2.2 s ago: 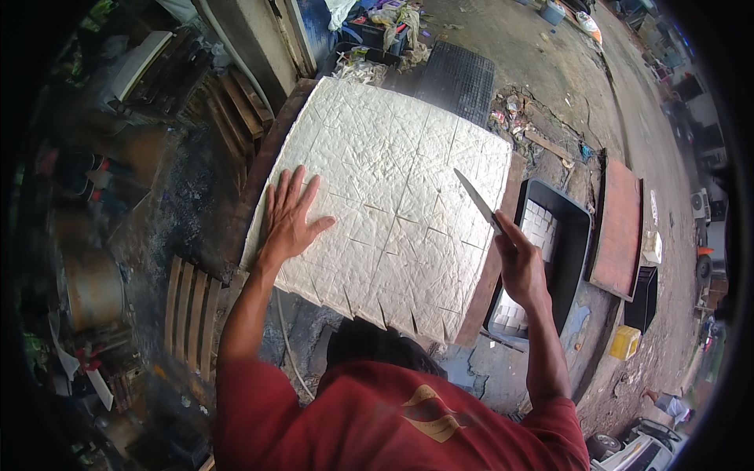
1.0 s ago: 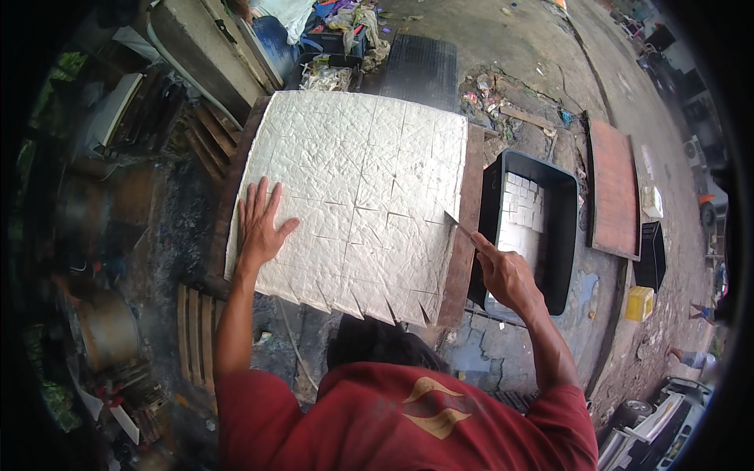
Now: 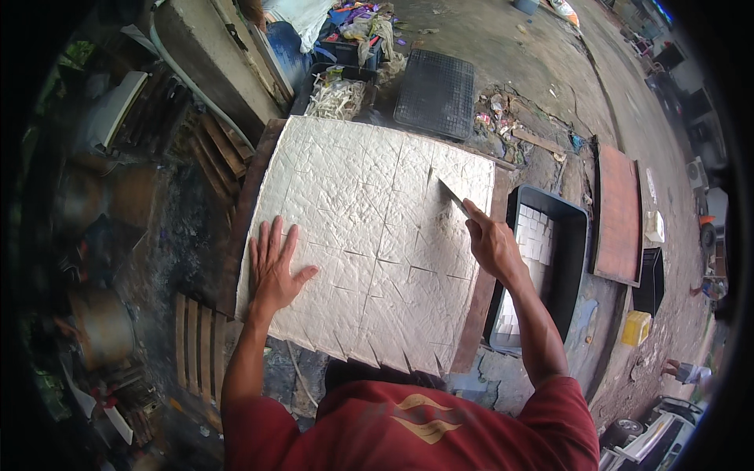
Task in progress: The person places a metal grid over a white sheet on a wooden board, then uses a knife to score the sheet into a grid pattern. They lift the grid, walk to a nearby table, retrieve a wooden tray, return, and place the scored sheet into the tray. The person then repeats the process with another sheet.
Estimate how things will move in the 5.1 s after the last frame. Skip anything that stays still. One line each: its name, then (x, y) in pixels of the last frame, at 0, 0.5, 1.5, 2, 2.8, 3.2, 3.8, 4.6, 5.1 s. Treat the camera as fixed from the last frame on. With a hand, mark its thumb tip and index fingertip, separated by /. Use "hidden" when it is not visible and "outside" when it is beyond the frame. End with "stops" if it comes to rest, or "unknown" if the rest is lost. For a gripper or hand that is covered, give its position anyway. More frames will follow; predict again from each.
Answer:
kitchen knife: (458, 201) (508, 271) (518, 242) (479, 163) (496, 230) (492, 232) (492, 231) (498, 214) (498, 210)
right hand: (471, 222)/(467, 199) (529, 286)/(525, 263) (537, 258)/(532, 240) (493, 182)/(488, 164) (492, 233)/(492, 227) (486, 237)/(490, 229) (486, 237)/(489, 229) (493, 221)/(494, 217) (490, 214)/(490, 207)

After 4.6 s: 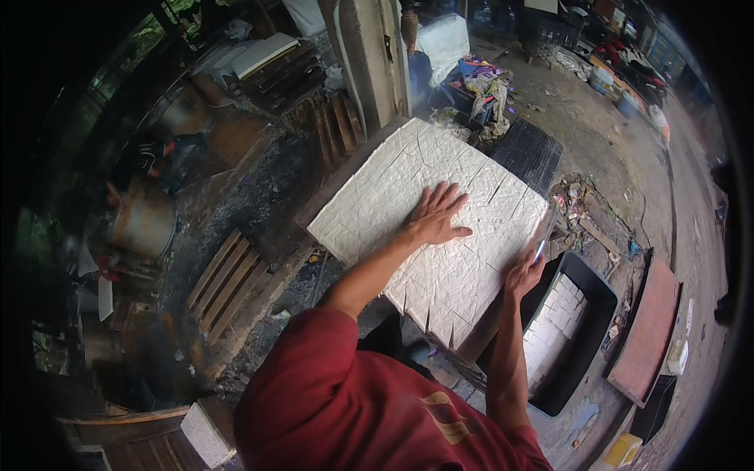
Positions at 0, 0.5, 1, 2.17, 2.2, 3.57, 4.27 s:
kitchen knife: (541, 248) (542, 246) (519, 357) hidden hidden (398, 330) (417, 251)
left hand: (469, 233)/(462, 192) (462, 290)/(454, 244) (392, 237)/(383, 201) unknown
right hand: (535, 250)/(537, 252) (535, 244)/(536, 244) (516, 378)/(503, 381) (447, 330)/(455, 324) (448, 329)/(455, 322) (400, 344)/(397, 338) (408, 276)/(428, 272)

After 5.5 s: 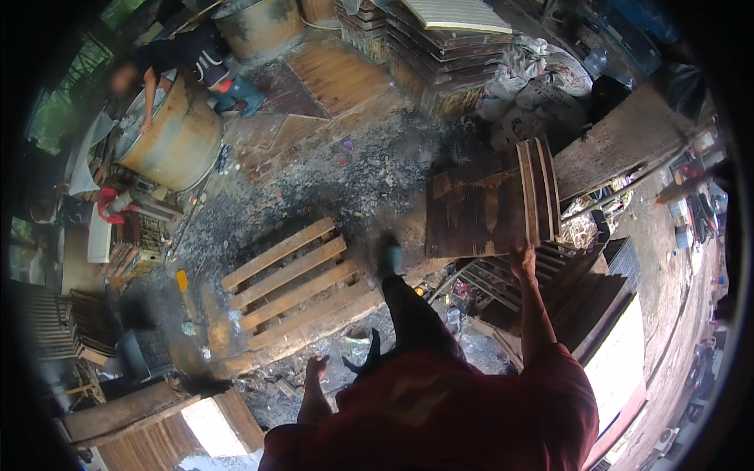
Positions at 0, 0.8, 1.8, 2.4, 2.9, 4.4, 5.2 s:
flat dark wooden board: (477, 206) (475, 197) (438, 176) (456, 13) outside (446, 23) (443, 22)
left hand: (331, 355)/(328, 363) (317, 254)/(307, 254) (302, 191)/(300, 202) (397, 30)/(416, 63) (444, 1)/(455, 9) (437, 1)/outside (445, 0)/(431, 2)
right hand: (515, 244)/(521, 237) (491, 226)/(516, 225) (430, 199)/(444, 196) outside outside (482, 38)/(480, 43) (479, 34)/(475, 42)

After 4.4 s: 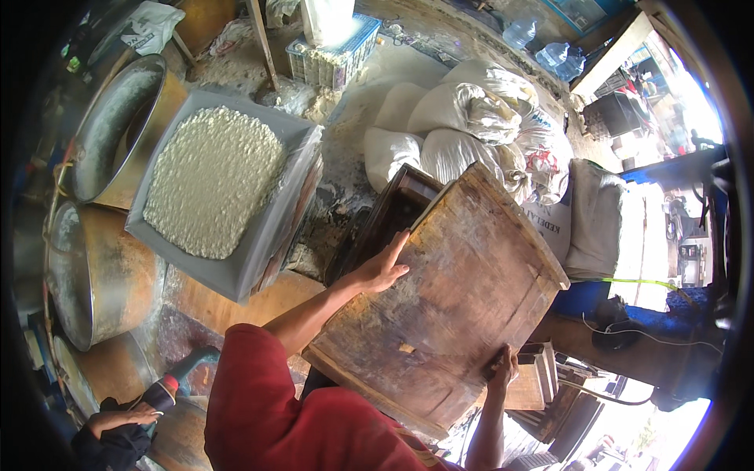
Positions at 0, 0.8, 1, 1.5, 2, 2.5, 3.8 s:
flat dark wooden board: (436, 300) (431, 301) (438, 320) hidden (425, 452) (354, 317) (420, 416)
uncut white tofu sheet: hidden hidden hidden hidden (469, 408) hidden (417, 312)
light brown wooden tray: hidden hidden hidden hidden (529, 357) (432, 318) (462, 322)
left hand: (406, 266)/(405, 229) (419, 244)/(384, 253) (418, 251)/(396, 249) unknown
right hand: (509, 346)/(506, 347) (505, 339)/(496, 339) (519, 359)/(511, 362) (614, 469)/(619, 460) (549, 408)/(546, 394) (517, 350)/(500, 334) (511, 321)/(528, 298)

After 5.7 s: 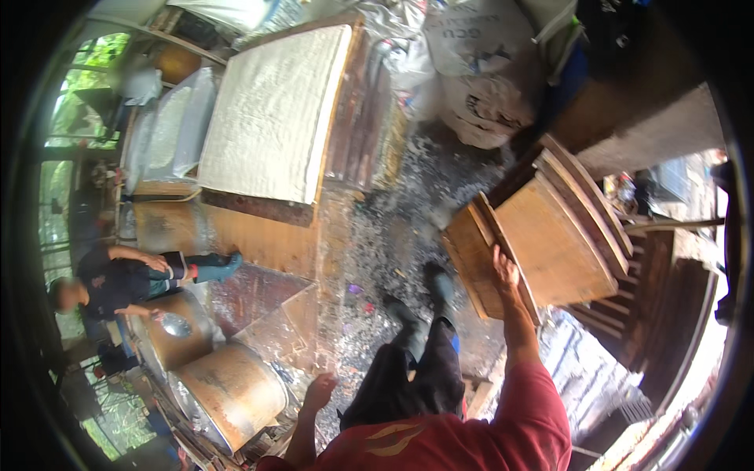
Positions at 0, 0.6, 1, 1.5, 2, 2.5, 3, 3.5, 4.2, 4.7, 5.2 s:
flat dark wooden board: (262, 207) (262, 207) (262, 207) (283, 135) (301, 138) (294, 139) (265, 129) (346, 89) (340, 50) (372, 70) (368, 80)
uncut white tofu sheet: (277, 114) (277, 114) (277, 114) (293, 124) (310, 129) (303, 128) (279, 133) (341, 95) (355, 57) (381, 81) (371, 90)
light brown wooden tray: (489, 261) (487, 252) (449, 243) (316, 144) stops
left hand: (339, 382)/(333, 374) (335, 361)/(330, 356) (327, 332)/(331, 341) (286, 264)/(301, 264) (270, 212)/(296, 214) (269, 209)/(288, 212) (218, 219)/(229, 211) (231, 111)/(248, 113) outside/(338, 6) outside/(402, 14) (401, 2)/(402, 24)
right hand: (499, 266)/(498, 248) (504, 256)/(514, 245) (428, 233)/(436, 225) (318, 40)/(323, 38) (309, 42)/(316, 41) (306, 34)/(316, 32) (336, 30)/(354, 34) (437, 45)/(443, 80) (414, 177)/(411, 193) (345, 229)/(364, 249) (311, 239)/(333, 260)

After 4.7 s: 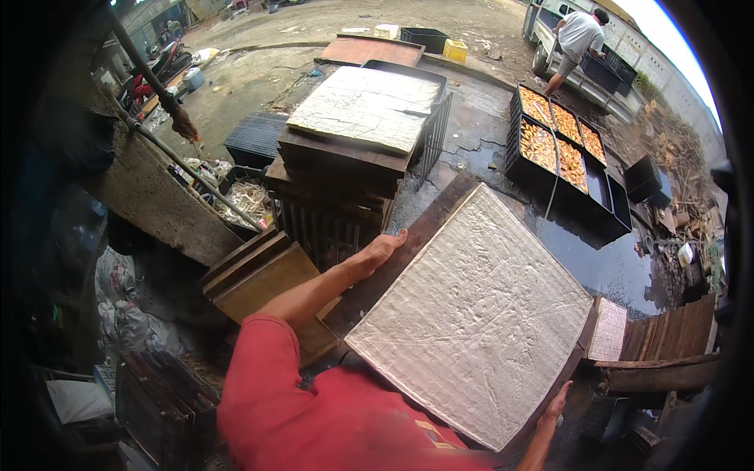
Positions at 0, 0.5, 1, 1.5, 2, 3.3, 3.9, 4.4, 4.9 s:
kitchen knife: (349, 122) (349, 122) hidden hidden hidden hidden hidden (431, 354) (503, 369)
flat dark wooden board: (465, 316) (472, 327) (443, 279) (408, 311) (384, 316) (406, 369) (406, 369) (392, 370) (384, 365)
uncut white tofu sheet: (474, 316) (479, 330) (453, 281) (409, 311) (384, 314) (405, 366) (405, 366) (393, 365) (382, 363)
left hand: (406, 227)/(414, 247) (420, 234)/(426, 256) (360, 254)/(372, 255) (334, 363)/(344, 368) (336, 379)/(338, 373) (439, 401)/(440, 401) (435, 410)/(429, 408) (411, 418)/(397, 415) (430, 387)/(428, 384)
right hand: (572, 382)/(563, 384) (576, 407)/(571, 404) (569, 302)/(558, 294) (484, 245)/(479, 244) (417, 238)/(429, 240) (436, 353)/(433, 354) (427, 357)/(435, 358) (443, 356)/(444, 358) (510, 352)/(508, 350)

